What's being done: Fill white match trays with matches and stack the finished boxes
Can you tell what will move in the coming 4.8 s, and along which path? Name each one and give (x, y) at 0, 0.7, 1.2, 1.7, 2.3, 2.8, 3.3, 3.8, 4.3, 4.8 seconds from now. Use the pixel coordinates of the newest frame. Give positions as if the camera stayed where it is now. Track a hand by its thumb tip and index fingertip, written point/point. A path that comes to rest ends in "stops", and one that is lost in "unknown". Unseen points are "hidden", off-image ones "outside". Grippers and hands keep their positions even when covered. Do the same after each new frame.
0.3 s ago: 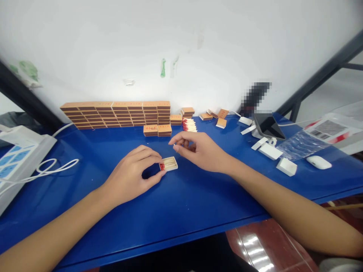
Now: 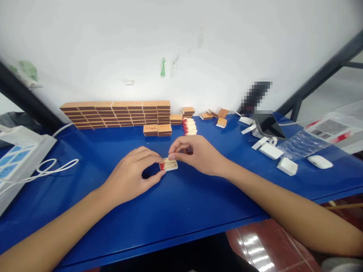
white match tray: (169, 165) (168, 164) (167, 165) (167, 166) (167, 166) (165, 164) (159, 154) (159, 151) (161, 154) (157, 153)
orange matchbox: (176, 118) (176, 118) (176, 118) (176, 118) (176, 118) (175, 118) (181, 116) (180, 140) (182, 116) hidden
left hand: (164, 169)/(166, 165) (163, 170)/(165, 165) (159, 169)/(165, 162) (161, 167)/(165, 161) (168, 176)/(166, 157) (164, 171)/(164, 162) (158, 160)/(157, 153) stops
right hand: (166, 157)/(171, 157) (170, 161)/(173, 161) (173, 167)/(174, 167) (171, 164)/(173, 165) (174, 139)/(173, 134) (173, 127)/(172, 119) (183, 122)/(178, 113) (182, 148)/(175, 138) (182, 121)/(179, 115) (164, 131)/(164, 124)

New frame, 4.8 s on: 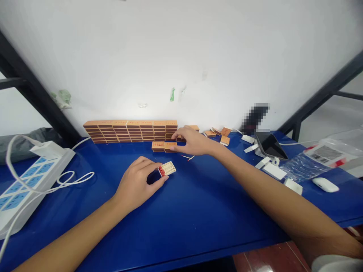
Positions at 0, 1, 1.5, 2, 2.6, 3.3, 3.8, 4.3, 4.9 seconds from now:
orange matchbox sleeve: (193, 128) (193, 128) (192, 130) (194, 127) (180, 159) (175, 167) stops
left hand: (166, 176)/(166, 167) (166, 175)/(165, 166) (164, 170)/(162, 163) (164, 169)/(161, 161) (165, 171)/(164, 162) (170, 179)/(168, 162) (167, 168)/(165, 163) (166, 165)/(165, 162) (168, 168)/(166, 165)
right hand: (172, 148)/(173, 141) (170, 153)/(168, 142) (196, 135)/(193, 129) (196, 132)/(195, 125) (179, 169)/(175, 157) (174, 178)/(171, 163) (173, 175)/(171, 159) (171, 176)/(171, 161) (171, 176)/(171, 162)

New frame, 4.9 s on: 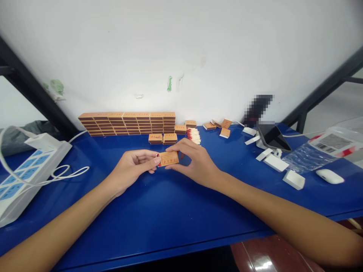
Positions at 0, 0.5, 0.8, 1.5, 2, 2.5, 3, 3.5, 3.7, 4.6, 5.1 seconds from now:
white match tray: (159, 159) (158, 170) (156, 169) hidden hidden hidden hidden hidden hidden hidden hidden
orange matchbox sleeve: (170, 158) (167, 168) (165, 168) (182, 125) stops
pair of orange matchboxes: (170, 138) (170, 138) (170, 138) (170, 138) (170, 138) (169, 139) (187, 119) (182, 122) stops
orange matchbox: (155, 138) (155, 138) (155, 138) (155, 138) (155, 138) (155, 138) (155, 138) (155, 138) (155, 138) (155, 138) (176, 105)
left hand: (163, 159)/(162, 157) (165, 171)/(163, 169) (159, 161)/(168, 155) (159, 161)/(158, 162) (158, 163)/(160, 160) (153, 156)/(154, 155) (153, 158)/(155, 158) stops
right hand: (167, 168)/(167, 154) (165, 173)/(162, 163) (159, 182)/(158, 161) (181, 130)/(181, 124) (180, 133)/(178, 123) (170, 146)/(169, 136) (185, 125)/(184, 119) (182, 129)/(183, 115) (179, 127)/(181, 117) (161, 131)/(166, 127) (177, 110)/(177, 103)

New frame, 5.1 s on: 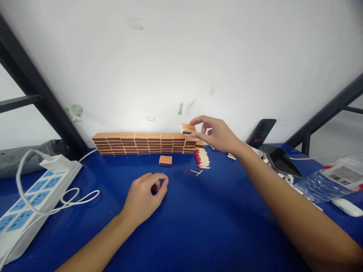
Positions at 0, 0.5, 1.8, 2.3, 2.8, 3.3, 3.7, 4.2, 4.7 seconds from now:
orange matchbox: (189, 129) (192, 137) stops
pile of red-tipped matches: (202, 158) (202, 158) (202, 158) (202, 158) (202, 158) (202, 158) (203, 159) (205, 162) (206, 166)
right hand: (190, 135)/(189, 127) (194, 140)/(196, 131) (192, 152)/(191, 137) (193, 153)/(191, 139) (197, 149)/(196, 136) (204, 146)/(203, 149) (204, 151)/(199, 151) (206, 152)/(198, 154) (226, 143)/(227, 144)

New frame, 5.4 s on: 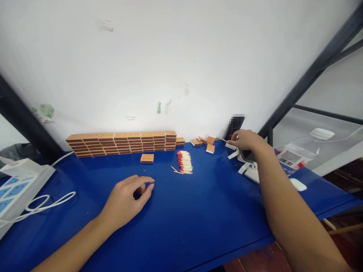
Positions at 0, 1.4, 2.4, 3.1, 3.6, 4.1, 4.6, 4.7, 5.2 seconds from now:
white match tray: (243, 168) (181, 197) (159, 191) (155, 189) (155, 190) stops
small bunch of red-tipped matches: hidden hidden (181, 171) (174, 171) (157, 191) stops
left hand: (151, 185)/(155, 182) (162, 202)/(162, 187) (160, 198)/(159, 189) (157, 194)/(155, 186) (159, 196)/(155, 189) (159, 197)/(156, 186) (155, 197)/(153, 189) stops
right hand: (228, 143)/(232, 143) (181, 205)/(175, 189) (182, 173)/(186, 175) (179, 175)/(180, 179) (162, 190)/(160, 189) (165, 189)/(163, 186) (167, 181)/(167, 183) (163, 186)/(161, 188) (166, 187)/(164, 190)

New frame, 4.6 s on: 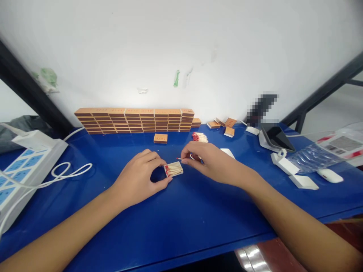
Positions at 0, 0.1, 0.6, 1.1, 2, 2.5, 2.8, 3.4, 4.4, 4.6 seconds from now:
left hand: (171, 176)/(168, 168) (172, 176)/(168, 169) (171, 177)/(168, 170) (170, 177)/(168, 169) (172, 180)/(171, 173) (172, 180)/(172, 174) (173, 181)/(172, 174) (171, 176)/(170, 169) stops
right hand: (184, 160)/(183, 163) (179, 165)/(177, 167) (182, 167)/(180, 170) (181, 168)/(180, 171) (174, 177)/(177, 181) (175, 177)/(177, 181) (175, 178)/(177, 180) (199, 156)/(202, 159) (186, 170)/(188, 174) (181, 172)/(182, 174)

